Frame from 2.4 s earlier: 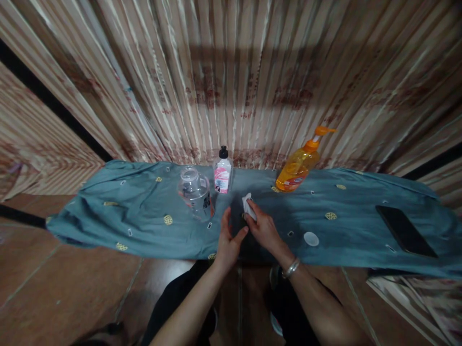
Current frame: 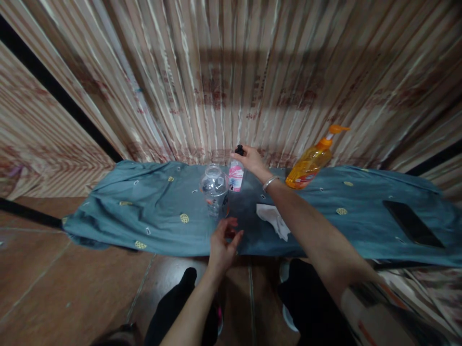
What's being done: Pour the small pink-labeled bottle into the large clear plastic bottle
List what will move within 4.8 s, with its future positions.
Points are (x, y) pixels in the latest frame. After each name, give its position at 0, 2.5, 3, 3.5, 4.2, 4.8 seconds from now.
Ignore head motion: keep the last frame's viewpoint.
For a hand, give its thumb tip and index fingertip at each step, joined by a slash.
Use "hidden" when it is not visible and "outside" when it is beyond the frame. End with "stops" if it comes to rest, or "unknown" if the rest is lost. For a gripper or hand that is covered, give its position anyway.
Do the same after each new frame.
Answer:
small pink-labeled bottle: (236, 174) (254, 203) stops
black bottle cap: (240, 150) (263, 183) stops
left hand: (238, 226)/(234, 218) (258, 218)/(238, 192) (259, 218)/(239, 192) unknown
right hand: (223, 153)/(230, 152) (250, 190)/(255, 188) (251, 191)/(255, 186) (251, 192)/(254, 185) (250, 194)/(257, 183) (252, 192)/(258, 185)

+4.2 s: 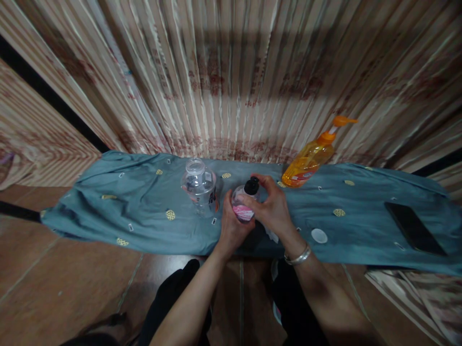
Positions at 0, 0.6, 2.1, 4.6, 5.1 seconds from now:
black bottle cap: (251, 186) (252, 185) (254, 184) (262, 191) (299, 205)
right hand: (238, 193)/(248, 181) (241, 191)/(249, 183) (245, 191)/(246, 178) (256, 196)/(256, 190) (298, 210)/(294, 204)

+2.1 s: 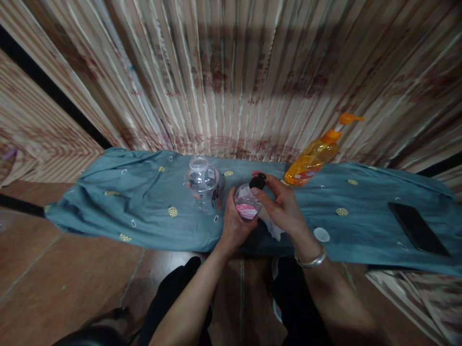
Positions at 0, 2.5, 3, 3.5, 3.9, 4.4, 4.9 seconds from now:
small pink-labeled bottle: (247, 203) (244, 201) (244, 201) (244, 201) (244, 203) (281, 186) (278, 190)
black bottle cap: (258, 182) (264, 190) (301, 204) (304, 208) (307, 212) hidden hidden
right hand: (249, 188)/(249, 176) (258, 194)/(258, 188) (300, 209)/(296, 203) (265, 207)/(267, 189) (234, 224)/(243, 190) (265, 196)/(275, 190) (267, 204)/(279, 198)

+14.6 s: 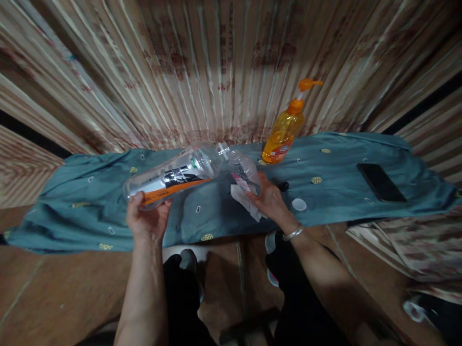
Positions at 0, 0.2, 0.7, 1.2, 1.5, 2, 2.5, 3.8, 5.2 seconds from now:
left hand: (144, 189)/(144, 186) (147, 190)/(143, 183) (151, 192)/(129, 170) (148, 191)/(127, 166) (149, 190)/(122, 162) (147, 189)/(123, 165) (146, 189)/(113, 157) (146, 192)/(114, 159) (149, 204)/(108, 170)
right hand: (244, 191)/(248, 174) (244, 192)/(250, 174) (244, 193)/(250, 175) (243, 193)/(248, 176) (243, 194)/(249, 176) (245, 194)/(249, 177) (244, 193)/(248, 180) (246, 196)/(251, 186) (247, 196)/(252, 186)

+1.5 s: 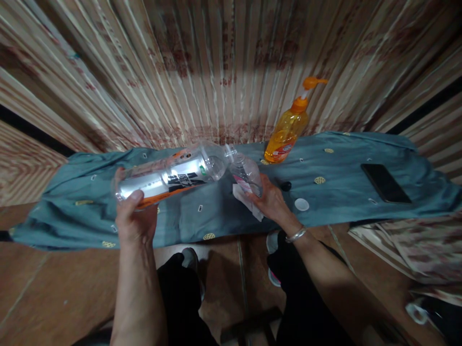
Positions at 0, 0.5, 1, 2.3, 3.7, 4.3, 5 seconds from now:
left hand: (152, 188)/(126, 160) (150, 188)/(126, 163) (149, 187)/(116, 155) (149, 190)/(118, 157) (151, 203)/(111, 168) stops
right hand: (245, 193)/(251, 175) (247, 193)/(251, 176) (246, 192)/(250, 179) (248, 196)/(253, 186) stops

